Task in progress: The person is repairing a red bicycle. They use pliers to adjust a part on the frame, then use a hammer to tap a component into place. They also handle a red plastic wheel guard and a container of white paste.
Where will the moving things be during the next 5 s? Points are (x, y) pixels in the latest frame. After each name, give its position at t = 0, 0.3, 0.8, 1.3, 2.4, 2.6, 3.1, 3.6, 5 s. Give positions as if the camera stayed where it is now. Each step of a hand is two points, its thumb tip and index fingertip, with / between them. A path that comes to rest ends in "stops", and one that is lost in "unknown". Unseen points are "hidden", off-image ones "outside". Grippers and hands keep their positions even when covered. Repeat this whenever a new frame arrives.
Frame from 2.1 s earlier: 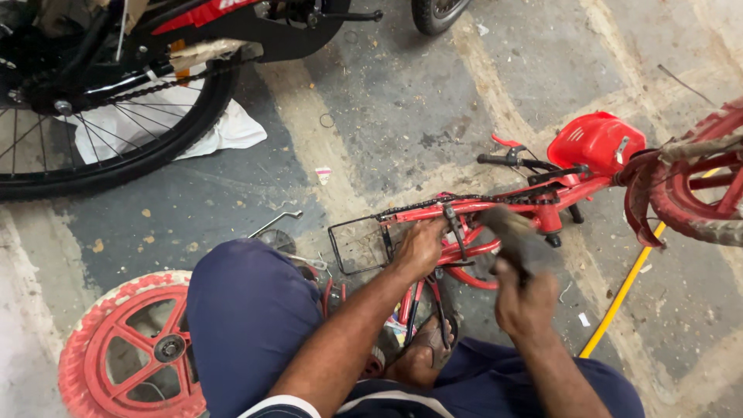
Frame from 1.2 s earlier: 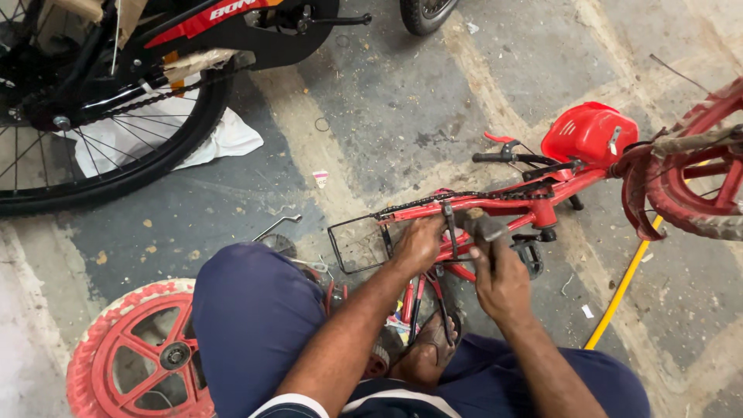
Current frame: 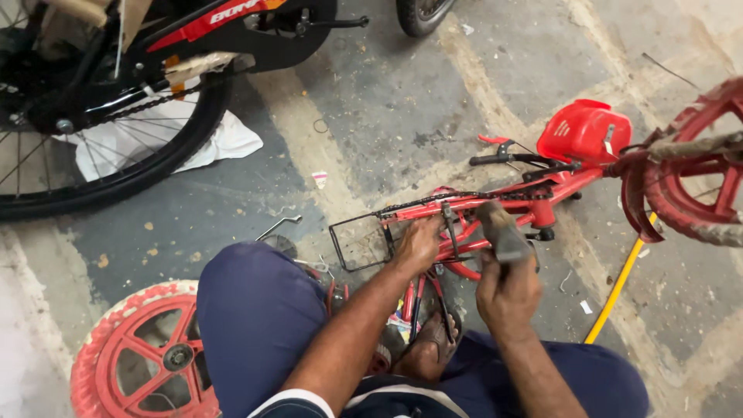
hammer with wooden handle: (504, 242) (483, 239) (486, 251) (480, 251) (478, 280) (476, 282) (480, 268) hidden hidden
bent black wire stay: (449, 232) (450, 233) (449, 235) (449, 234) (438, 267) (435, 266) (381, 247) (379, 229) (379, 232)
left hand: (435, 228)/(445, 219) (435, 229)/(444, 222) (437, 235)/(443, 226) (437, 241)/(437, 237) (413, 267)/(426, 255) (415, 246)/(430, 240) (361, 213)/(379, 206) (350, 199)/(365, 182) (360, 198)/(360, 189)
right hand: (490, 254)/(500, 238) (470, 250)/(481, 242) (467, 253)/(487, 237) (452, 247)/(466, 218) (449, 266)/(461, 220) (443, 273)/(449, 226) (457, 260)/(465, 251) (368, 324)/(360, 312) (373, 317)/(376, 303)

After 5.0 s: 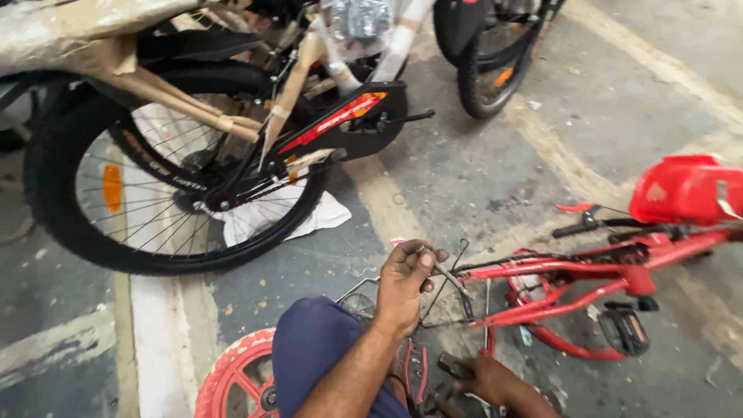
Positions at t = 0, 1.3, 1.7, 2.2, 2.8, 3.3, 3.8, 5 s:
red pliers with dark blue grips: (503, 382) (503, 382) (503, 382) (499, 358) (553, 390) (525, 361) (518, 375) (517, 397)
bent black wire stay: (448, 288) (499, 326) (488, 334) (474, 314) (477, 320) (476, 354) (471, 363) (420, 299)
left hand: (429, 255)/(429, 248) (500, 316)/(508, 299) (487, 316)/(489, 306) (456, 288)/(462, 282) (448, 277)/(460, 274) (475, 317)/(483, 318) (479, 326)/(485, 319) (475, 327)/(487, 316)
right hand: (454, 388)/(458, 373) (587, 331)/(591, 317) (529, 394)/(534, 394) (479, 374)/(502, 358) (521, 414)/(529, 386) outside/(525, 356) outside/(512, 367) outside/(495, 394)

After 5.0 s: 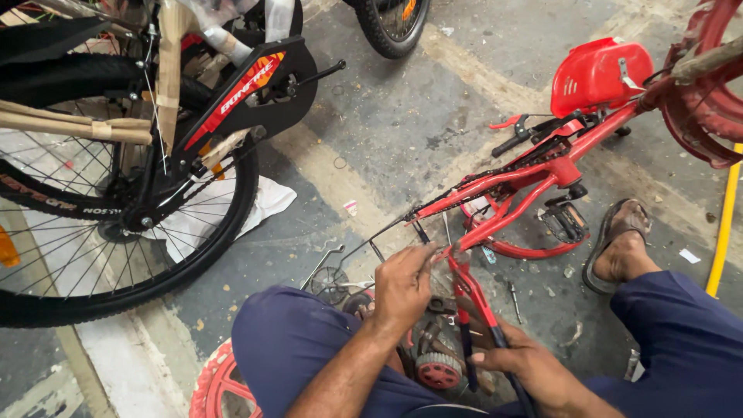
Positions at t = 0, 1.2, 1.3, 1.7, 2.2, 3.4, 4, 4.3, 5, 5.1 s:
red pliers with dark blue grips: (474, 308) (481, 315) (482, 316) (482, 314) (482, 312) (497, 280) (520, 255) (498, 267) (469, 287) (470, 288)
bent black wire stay: (369, 250) (365, 236) (366, 235) (363, 235) (364, 235) (432, 278) (440, 288) (449, 295) (444, 304) (444, 304)
left hand: (428, 259)/(435, 245) (431, 267)/(446, 249) (431, 268)/(447, 249) (436, 266)/(448, 249) (435, 267)/(450, 250) (431, 247)/(435, 233) (441, 255)/(453, 251) (443, 261)/(452, 250) (441, 260)/(439, 259) (440, 261)/(440, 258)
right hand: (480, 361)/(464, 312) (487, 357)/(465, 319) (488, 363)/(464, 324) (488, 367)/(469, 340) (490, 368)/(473, 348) (500, 335)/(486, 292) (528, 303)/(522, 247) (508, 320)/(499, 257) (482, 335)/(479, 293) (483, 339)/(480, 299)

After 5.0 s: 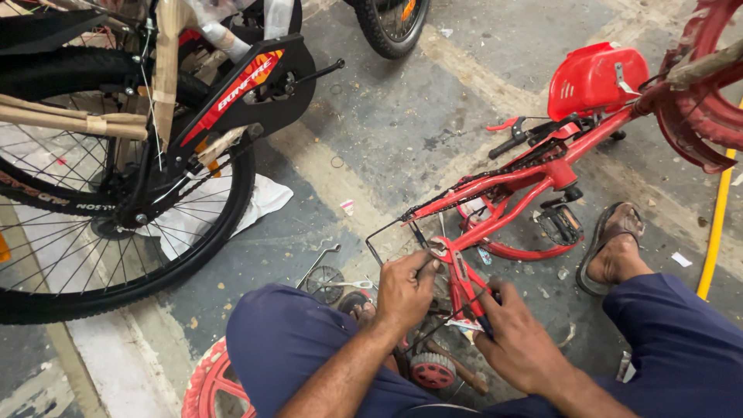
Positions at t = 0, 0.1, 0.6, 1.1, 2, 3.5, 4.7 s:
small red bicycle: (558, 168) (558, 168) (558, 168) (558, 168) (558, 168) (560, 182) (538, 148)
red pliers with dark blue grips: (464, 288) (465, 289) (468, 289) (476, 323) (487, 354) stops
bent black wire stay: (439, 304) (439, 305) (442, 304) (401, 245) (421, 258) (356, 195) (354, 211)
left hand: (437, 261)/(435, 259) (436, 262)/(436, 259) (438, 264)/(437, 262) (402, 240)/(406, 231) (417, 255)/(420, 250) (411, 211)/(406, 206) (389, 191)/(388, 188)
right hand: (477, 336)/(474, 294) (477, 339)/(475, 300) (483, 339)/(479, 304) (475, 349)/(471, 303) (498, 263)/(495, 266) unknown

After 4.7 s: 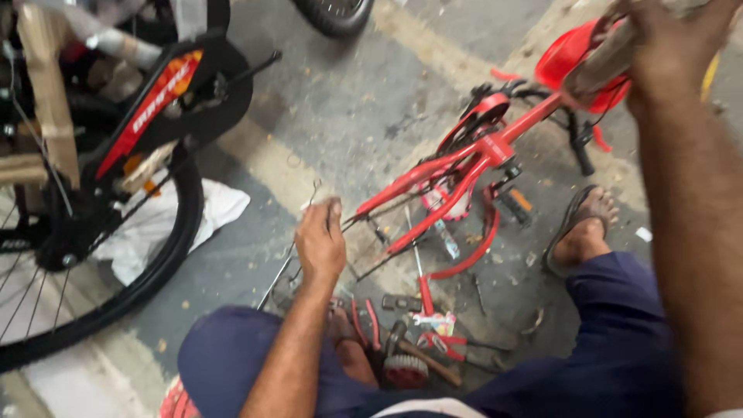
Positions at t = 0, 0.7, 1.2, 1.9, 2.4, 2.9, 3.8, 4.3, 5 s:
red plastic wheel: (178, 402) (178, 402) (178, 402) (178, 402) (178, 402) (178, 402) (132, 292) (103, 221) (268, 226)
bent black wire stay: (302, 232) (377, 282) (377, 289) (381, 291) (380, 287) hidden hidden hidden (405, 252)
left hand: (338, 206)/(338, 202) (360, 259)/(364, 233) (378, 292)/(360, 249) (386, 287)/(389, 261) (387, 297)/(369, 241) (390, 288)/(374, 240) unknown
right hand: (633, 8)/outside (374, 335)/(380, 280) (381, 347)/(378, 298) (377, 342)/(379, 307) (386, 337)/(389, 288) (432, 318)/(422, 266) unknown

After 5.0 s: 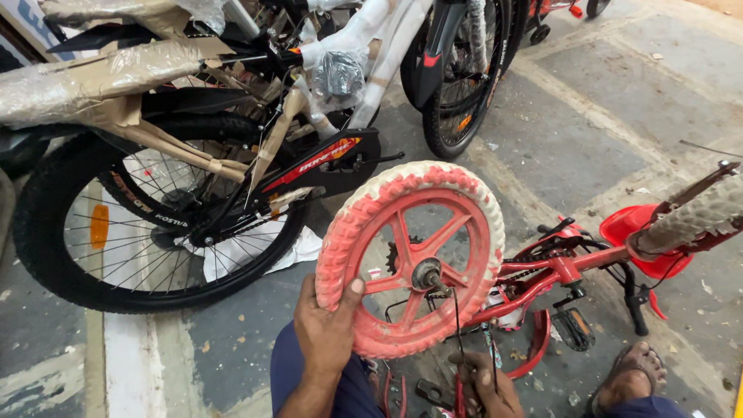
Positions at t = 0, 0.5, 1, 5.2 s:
red plastic wheel: (412, 262) (415, 272) (360, 244) (254, 368)
bent black wire stay: (467, 343) (461, 342) (467, 381) hidden
left hand: (359, 280)/(342, 281) (360, 289)/(346, 286) (314, 277)/(291, 273) unknown
right hand: (483, 370)/(457, 360) (470, 370)/(449, 364) (465, 394)/(458, 374) (404, 388)/(400, 370)

